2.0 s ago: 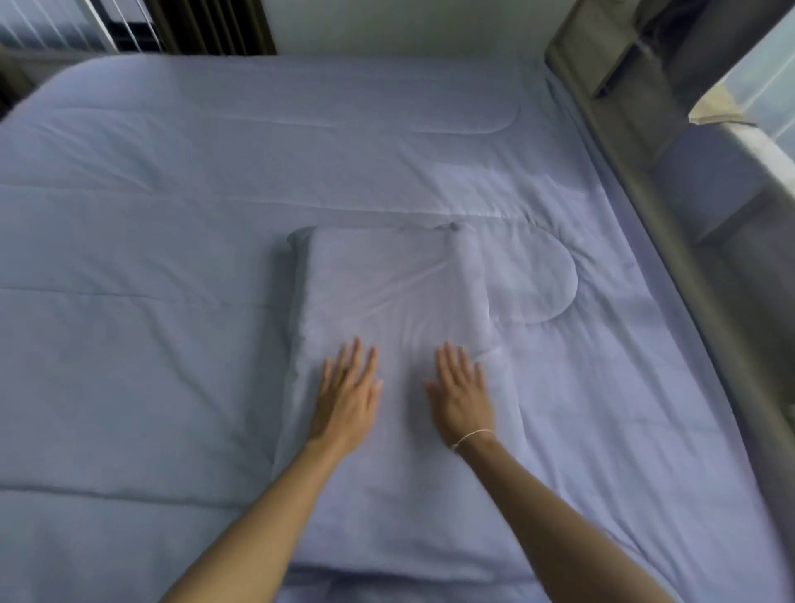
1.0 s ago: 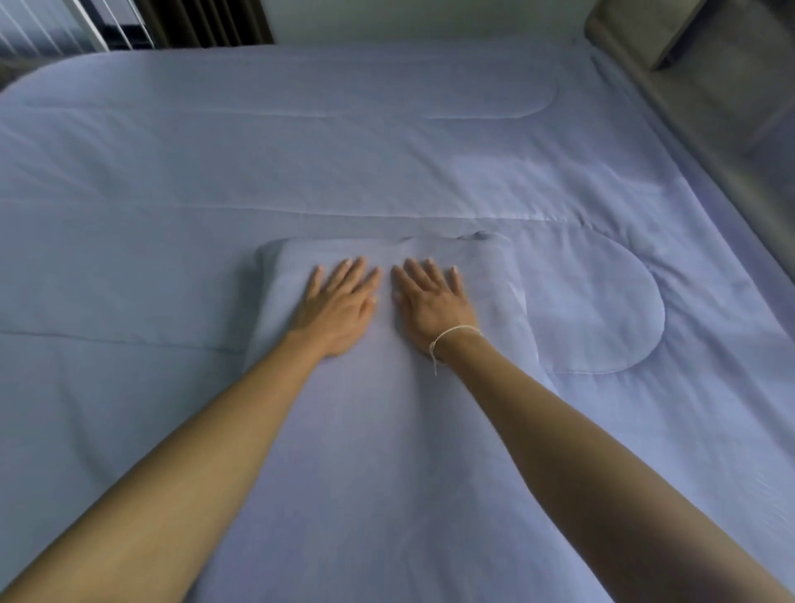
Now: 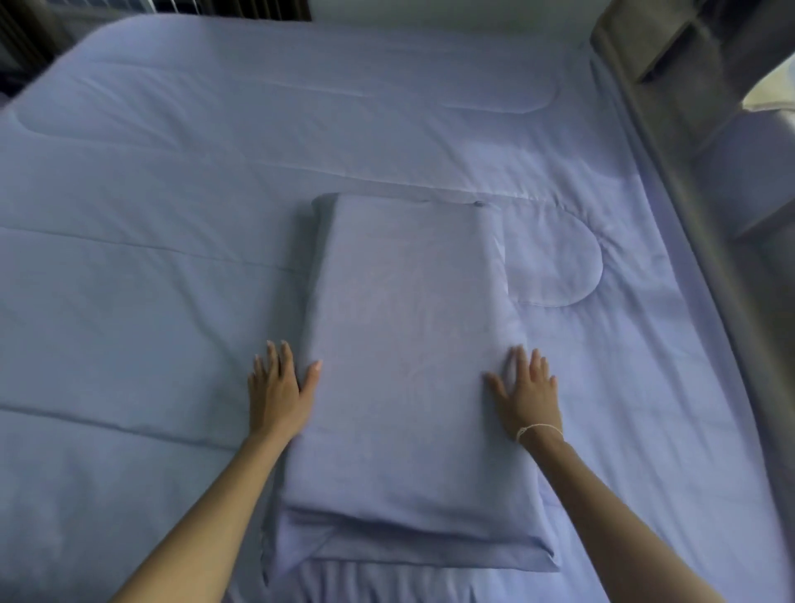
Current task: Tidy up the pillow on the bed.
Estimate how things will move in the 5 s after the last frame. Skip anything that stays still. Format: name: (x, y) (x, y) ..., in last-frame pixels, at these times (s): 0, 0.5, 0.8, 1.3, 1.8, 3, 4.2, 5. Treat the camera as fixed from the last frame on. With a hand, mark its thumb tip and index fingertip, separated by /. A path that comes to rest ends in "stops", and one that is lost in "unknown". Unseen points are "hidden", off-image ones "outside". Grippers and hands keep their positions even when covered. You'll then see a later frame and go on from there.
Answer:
lavender pillow: (410, 358) (410, 358) (410, 360) (473, 366) (794, 414) outside outside outside
left hand: (314, 366)/(283, 349) (321, 326)/(310, 341) (333, 324)/(333, 335) (407, 332)/(397, 333) (720, 385)/(699, 392) outside outside (694, 384)/(636, 367)
right hand: (488, 374)/(518, 348) (470, 347)/(500, 341) (477, 348)/(487, 346) (571, 343)/(571, 345) outside outside outside outside

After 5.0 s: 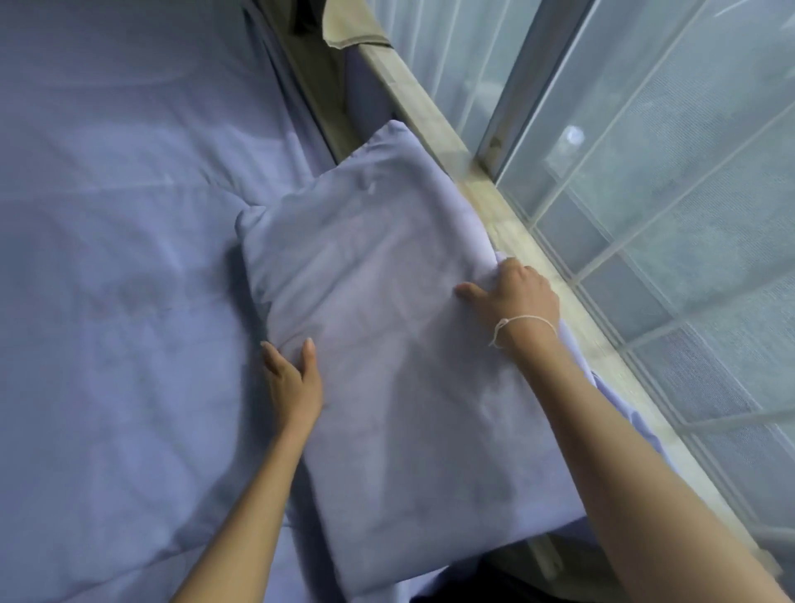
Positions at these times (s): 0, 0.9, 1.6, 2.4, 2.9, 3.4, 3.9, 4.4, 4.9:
lavender pillow: (410, 348) (405, 346) (439, 320) (447, 325) (443, 320) (442, 316) (444, 319) (446, 306) (446, 306)
left hand: (307, 345)/(263, 346) (322, 353)/(283, 354) (378, 337)/(349, 328) (420, 511)/(376, 473) (395, 484)/(375, 467) (393, 496)/(389, 512) (383, 480)/(371, 450) (366, 499)/(385, 431) (325, 515)/(343, 455)
right hand: (462, 287)/(497, 267) (472, 295)/(486, 285) (482, 249)/(494, 247) (491, 334)/(540, 251) (513, 383)/(561, 278) (524, 418)/(568, 309) (513, 425)/(508, 334) (496, 530)/(475, 483) (445, 583)/(472, 520)

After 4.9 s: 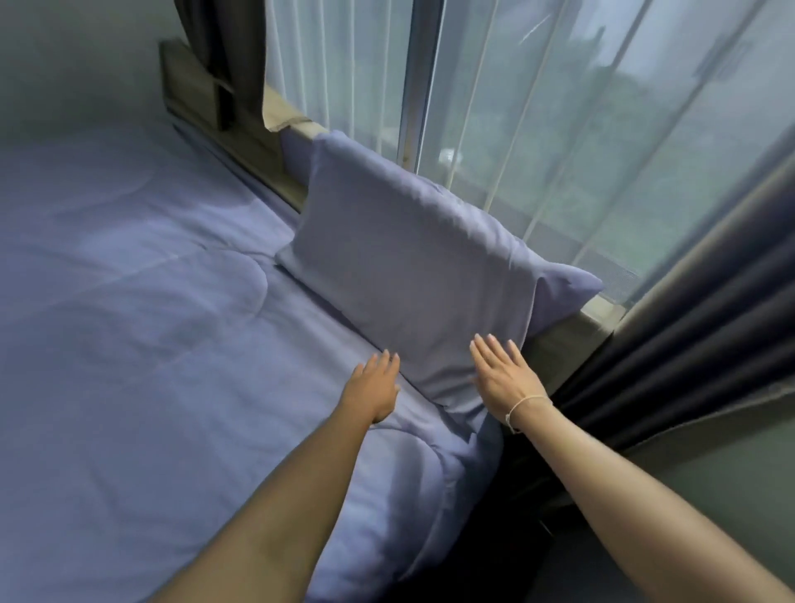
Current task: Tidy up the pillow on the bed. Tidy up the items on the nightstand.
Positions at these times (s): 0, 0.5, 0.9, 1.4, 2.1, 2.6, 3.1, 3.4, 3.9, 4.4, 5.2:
left hand: (396, 381)/(392, 350) (385, 281)/(375, 233) (526, 326)/(529, 311) outside/(786, 596) outside outside outside outside outside outside outside
right hand: (476, 381)/(476, 346) (525, 275)/(558, 222) (768, 437)/outside outside outside outside outside outside outside outside outside

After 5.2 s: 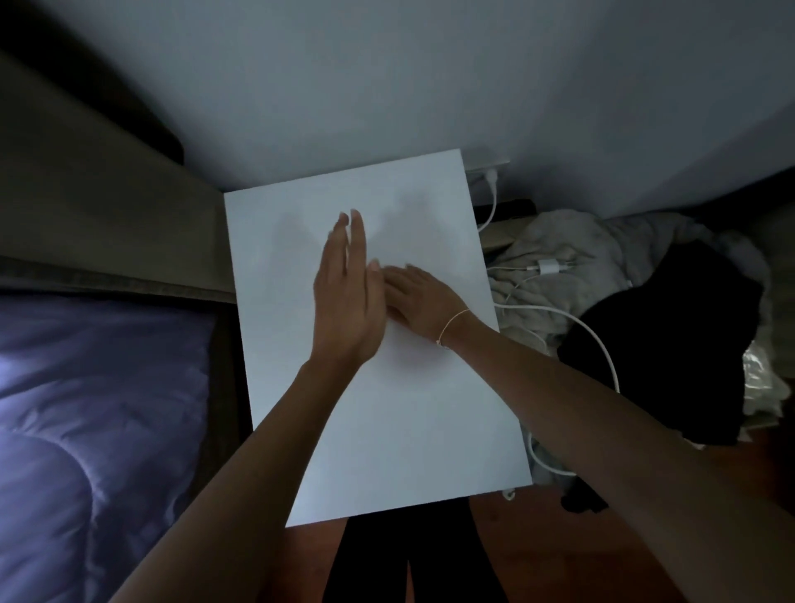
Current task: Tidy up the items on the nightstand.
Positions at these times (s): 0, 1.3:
left hand: (371, 261)/(353, 215) (301, 250)/(277, 204)
right hand: (386, 309)/(378, 289) (359, 205)/(354, 197)

